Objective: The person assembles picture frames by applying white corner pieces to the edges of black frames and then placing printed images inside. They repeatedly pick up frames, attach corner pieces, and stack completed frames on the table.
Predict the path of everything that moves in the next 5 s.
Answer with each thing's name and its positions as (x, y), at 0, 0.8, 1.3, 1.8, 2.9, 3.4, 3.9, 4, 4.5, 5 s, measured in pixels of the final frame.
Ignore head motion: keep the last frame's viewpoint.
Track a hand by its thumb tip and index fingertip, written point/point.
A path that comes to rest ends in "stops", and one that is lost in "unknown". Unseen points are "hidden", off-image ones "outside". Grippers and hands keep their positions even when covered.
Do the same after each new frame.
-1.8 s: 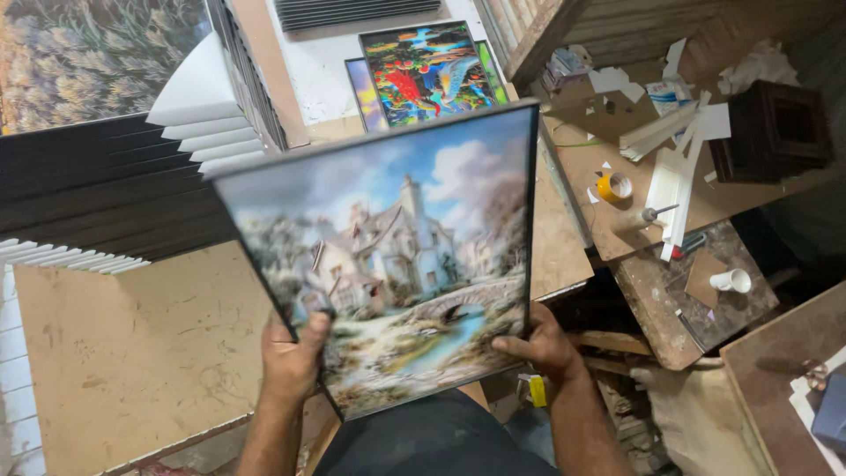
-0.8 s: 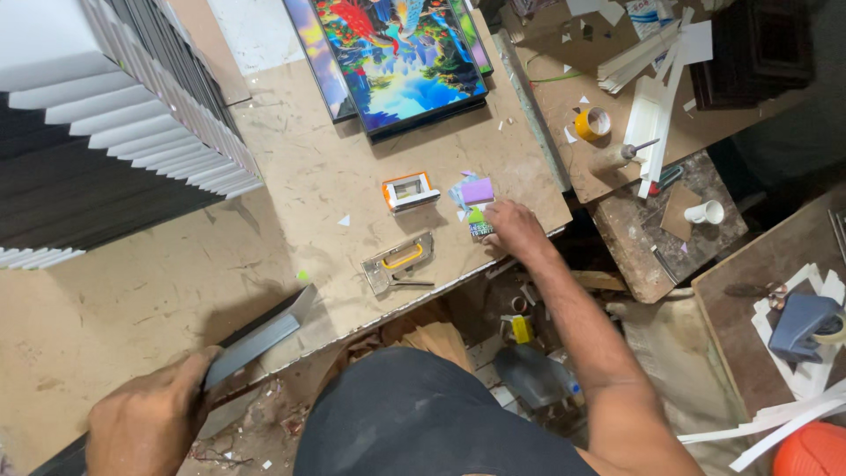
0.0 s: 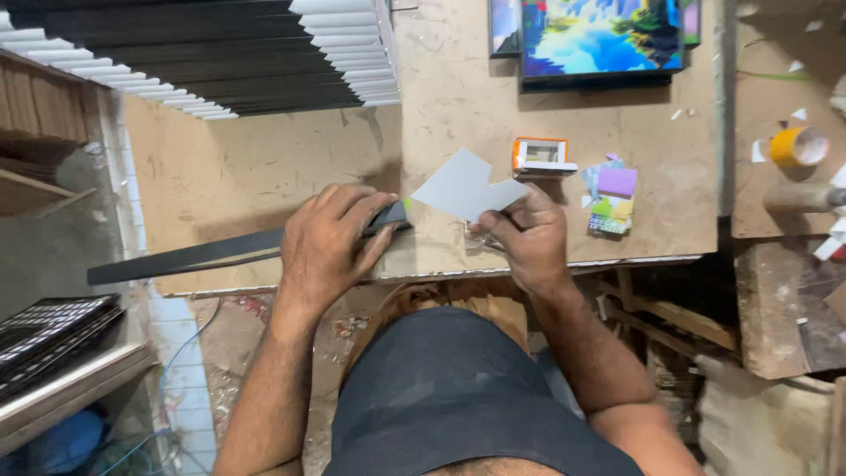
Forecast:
black-framed cottage picture: (249, 247) (271, 236) (278, 249) (277, 266) (308, 233) (308, 236) (318, 234) (314, 233) (179, 383) (113, 383)
metal staple gun with yellow handle: (478, 238) (478, 238) (478, 238) (478, 238) (437, 243) (438, 252) (470, 252) stops
white paper corner piece: (465, 188) (383, 202) (397, 220) (396, 246) (430, 234) (428, 233) (431, 230) (433, 219) (277, 307) hidden
white paper corner piece: hidden hidden hidden hidden hidden hidden hidden hidden (596, 189) (337, 276)
left hand: (393, 232)/(387, 197) (386, 223)/(374, 205) (390, 237)/(378, 225) (401, 257)/(397, 225) (436, 247)/(432, 231) (427, 257)/(418, 233) (279, 336)/(282, 322) (284, 348)/(279, 329) (222, 389)/(150, 371) (273, 363)/(141, 338)
right hand: (487, 212)/(492, 202) (408, 221)/(414, 209) (403, 218)/(400, 211) (382, 214)/(399, 224) (461, 257)/(473, 244) (460, 254)/(479, 239) (597, 230)/(615, 208) (602, 228)/(609, 207) (621, 190)/(631, 189) (372, 279)/(380, 264)

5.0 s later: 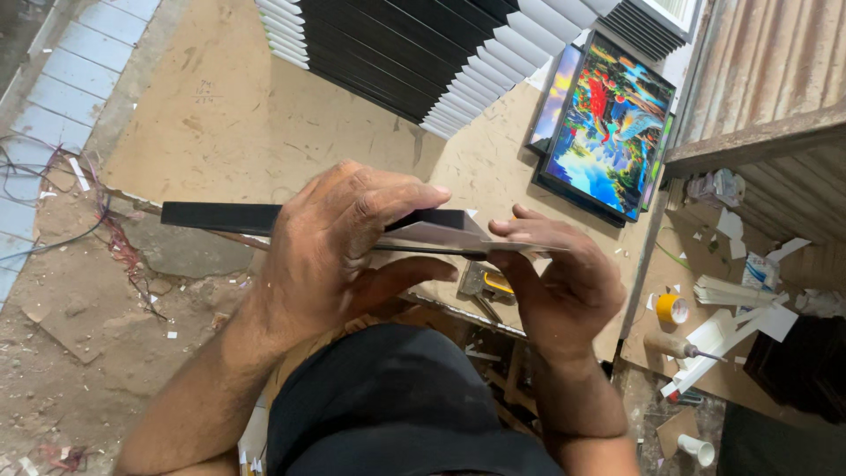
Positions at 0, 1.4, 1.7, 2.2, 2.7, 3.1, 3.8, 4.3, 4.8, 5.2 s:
black-framed cottage picture: (317, 225) (322, 249) (296, 213) (297, 194) (290, 193) (288, 197) (302, 203) (347, 279) (338, 212) (329, 217)
metal staple gun with yellow handle: (486, 284) (486, 284) (486, 284) (472, 284) (417, 272) (419, 275) (494, 288) stops
white paper corner piece: (469, 237) (440, 290) (395, 236) (405, 253) (401, 254) (401, 256) (412, 261) (505, 272) hidden hidden
white paper corner piece: hidden hidden hidden hidden hidden hidden hidden (573, 295) (603, 254) (482, 239)
left hand: (445, 274)/(430, 194) (439, 302)/(451, 246) (393, 270)/(391, 219) (407, 269)/(404, 259) (403, 271)/(398, 260) (404, 271)/(398, 260) (268, 339)/(273, 324) (296, 339)/(302, 305) (476, 262)/(479, 190) (470, 256)/(455, 191)
right hand: (498, 251)/(525, 240) (439, 242)/(440, 270) (478, 259)/(493, 244) (475, 302)/(483, 284) (421, 287)/(434, 277) (414, 285)/(424, 274) (553, 308)/(576, 286) (581, 302)/(582, 297) (609, 270)/(612, 266) (505, 254)/(530, 241)

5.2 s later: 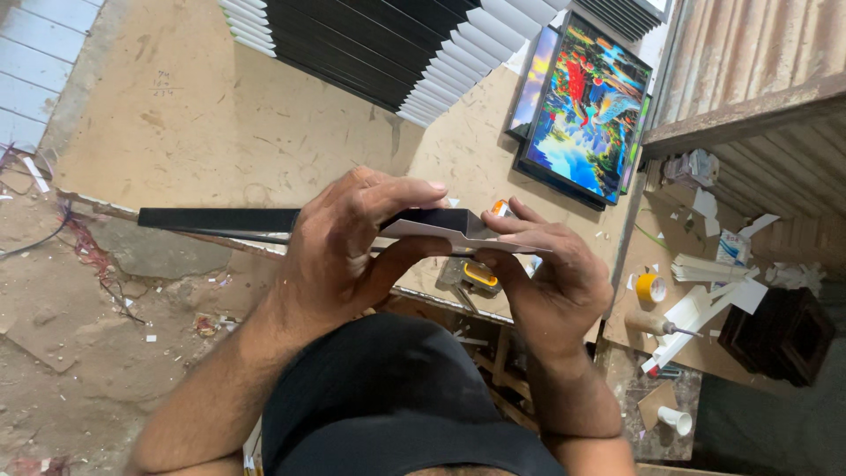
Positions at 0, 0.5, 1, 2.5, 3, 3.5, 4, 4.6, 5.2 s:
black-framed cottage picture: (291, 225) (282, 239) (339, 244) (292, 206) (289, 211) (279, 212) (332, 268) (256, 217) (271, 192)
metal staple gun with yellow handle: (469, 278) hidden hidden (427, 265) (428, 270) (479, 279) stops
white paper corner piece: hidden hidden hidden (187, 149) (181, 154) (194, 144) (188, 159) (169, 212) (187, 183)
white paper corner piece: (456, 238) (461, 264) (472, 302) (409, 248) (407, 250) (411, 251) (473, 225) hidden hidden
white paper corner piece: hidden hidden hidden hidden hidden hidden (558, 273) (477, 214) (427, 193)
left hand: (444, 257)/(423, 193) (443, 298)/(448, 265) (469, 320)/(495, 263) (415, 259)/(411, 248) (401, 268)/(403, 242) (212, 307)/(215, 297) (270, 345)/(286, 287) (443, 256)/(432, 186) (434, 214)/(428, 186)
right hand: (482, 251)/(506, 237) (477, 278)/(493, 251) (473, 243)/(476, 271) (416, 272)/(429, 268) (422, 275)/(436, 270) (529, 294)/(550, 277) (574, 280)/(571, 277) (499, 242)/(527, 231) (459, 230)/(482, 212)

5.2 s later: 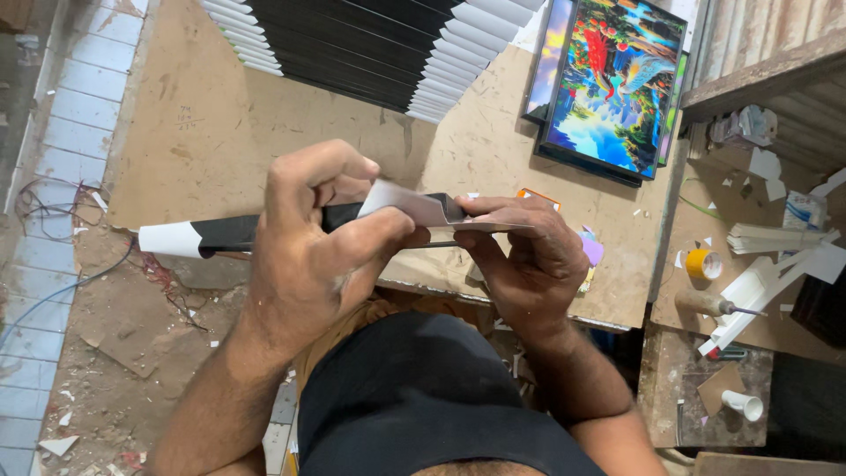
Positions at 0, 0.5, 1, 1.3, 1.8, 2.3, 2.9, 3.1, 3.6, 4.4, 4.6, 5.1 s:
black-framed cottage picture: (251, 234) (261, 233) (312, 266) (358, 243) (344, 214) (334, 223) (333, 223) (337, 227) (339, 223) outside outside outside
metal staple gun with yellow handle: (476, 275) (476, 275) (476, 275) (476, 275) (503, 279) (467, 269) (466, 270) (465, 269) (501, 260) stops
white paper corner piece: (169, 239) (177, 236) (200, 267) (176, 360) (346, 327) (342, 328) (341, 329) (341, 331) (294, 300) (124, 190) (103, 46) outside
white paper corner piece: hidden hidden hidden hidden (253, 176) (241, 183) (237, 185) (238, 189) (242, 185) (501, 198) (519, 4) outside
white paper corner piece: hidden hidden (561, 262) (476, 159) (357, 110) (352, 114) (350, 117) (350, 120) (354, 116) outside hidden outside
white paper corner piece: (416, 209) (429, 261) (427, 295) (430, 261) (448, 254) (446, 259) (444, 258) (444, 261) (441, 264) outside hidden hidden
left hand: (423, 231)/(402, 211) (414, 289)/(395, 253) (423, 317)/(436, 264) (428, 296)/(421, 258) (454, 263)/(449, 258) (450, 273)/(444, 264) (451, 271)/(445, 258) (452, 271)/(447, 258) (367, 309)/(371, 293) (50, 77)/outside outside outside
right hand: (461, 238)/(479, 219) (435, 260)/(437, 248) (426, 242)/(438, 266) (486, 257)/(497, 238) (502, 291)/(510, 279) (460, 281)/(482, 276) (450, 277)/(467, 273) (453, 279)/(468, 271) (492, 272)/(515, 261) (619, 183)/(605, 126) (711, 18)/outside outside

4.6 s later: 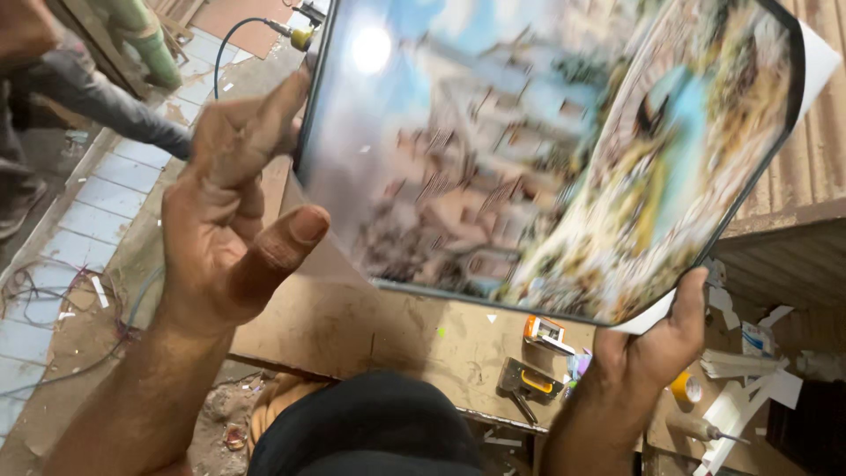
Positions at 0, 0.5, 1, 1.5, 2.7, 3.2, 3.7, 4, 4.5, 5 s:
black-framed cottage picture: (542, 152) (479, 56) (479, 76) (454, 107) (454, 107) (454, 107) (454, 107) hidden hidden hidden
black-framed colorful bird picture: (606, 255) (606, 255) (606, 255) (606, 255) (623, 239) (647, 262) (598, 346) (490, 356) (519, 412) (552, 415)
white paper corner piece: (330, 258) (346, 57) (342, 70) (299, 56) hidden hidden hidden hidden hidden hidden
white paper corner piece: (648, 317) (608, 159) (616, 174) (615, 184) (615, 184) (615, 184) (615, 184) hidden hidden hidden
white paper corner piece: (817, 63) outside hidden hidden hidden hidden hidden hidden hidden hidden
white paper corner piece: hidden hidden hidden hidden hidden hidden hidden hidden (589, 400) (640, 387)
left hand: (321, 224)/(292, 112) (344, 40)/outside (338, 86)/(314, 45) (355, 260)/(353, 219) (424, 366)/(390, 294) (430, 372)/(397, 296) (435, 335)/(416, 313) (402, 315)/(397, 300) (453, 420)/(456, 395) (599, 437)/(612, 407)
right hand: (706, 275)/(679, 227) (688, 206)/(639, 155) (640, 238)/(626, 224) (442, 273)/(456, 254) (590, 264)/(567, 267) (654, 292)/(631, 289) (681, 470)/(671, 448) (583, 450)/(594, 417) (587, 416)/(594, 399) (670, 410)/(672, 403)

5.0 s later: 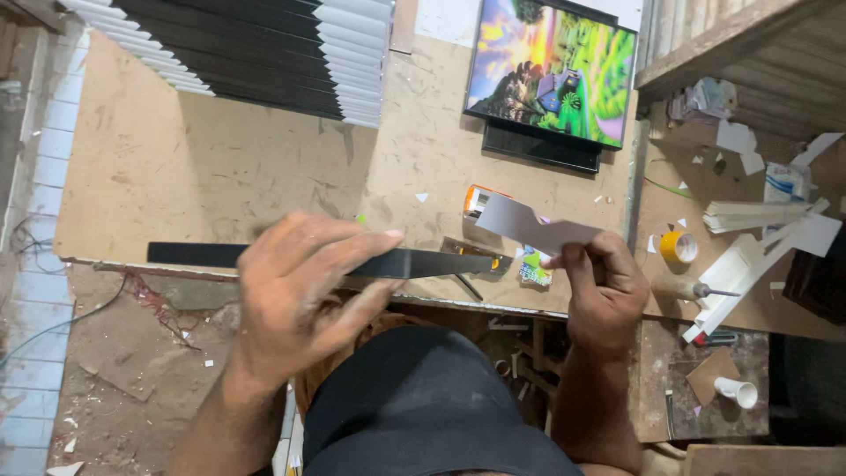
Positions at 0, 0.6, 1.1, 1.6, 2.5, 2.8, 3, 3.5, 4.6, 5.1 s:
black-framed colorful bird picture: hidden (203, 297) (253, 317) hidden (233, 229) (219, 237) (212, 237) (209, 241) (183, 296) (43, 325)
metal staple gun with yellow handle: (473, 259) (473, 259) (473, 259) (473, 259) (452, 269) (415, 275) (395, 274) (385, 280) (434, 279) (434, 279)
white paper corner piece: (533, 227) (439, 282) (423, 320) (402, 359) (381, 260) (377, 265) (373, 266) (373, 268) (396, 202) (405, 261)
white paper corner piece: hidden hidden hidden hidden hidden hidden hidden hidden (538, 259) (543, 211)
left hand: (391, 278)/(381, 235) (412, 299)/(382, 254) (405, 350)/(397, 316) (382, 383)/(392, 325) (387, 277)/(381, 266) (386, 281)/(381, 248) (385, 279)/(379, 242) (383, 279)/(379, 247) (226, 377)/(199, 351) (316, 317)/(275, 285)
right hand: (568, 249)/(570, 240) (458, 280)/(473, 268) (434, 335)/(444, 298) (403, 300)/(414, 316) (448, 288)/(458, 264) (409, 283)/(433, 278) (394, 285)/(415, 275) (384, 285)/(404, 276) (546, 270)/(545, 258) (576, 227)/(575, 231)

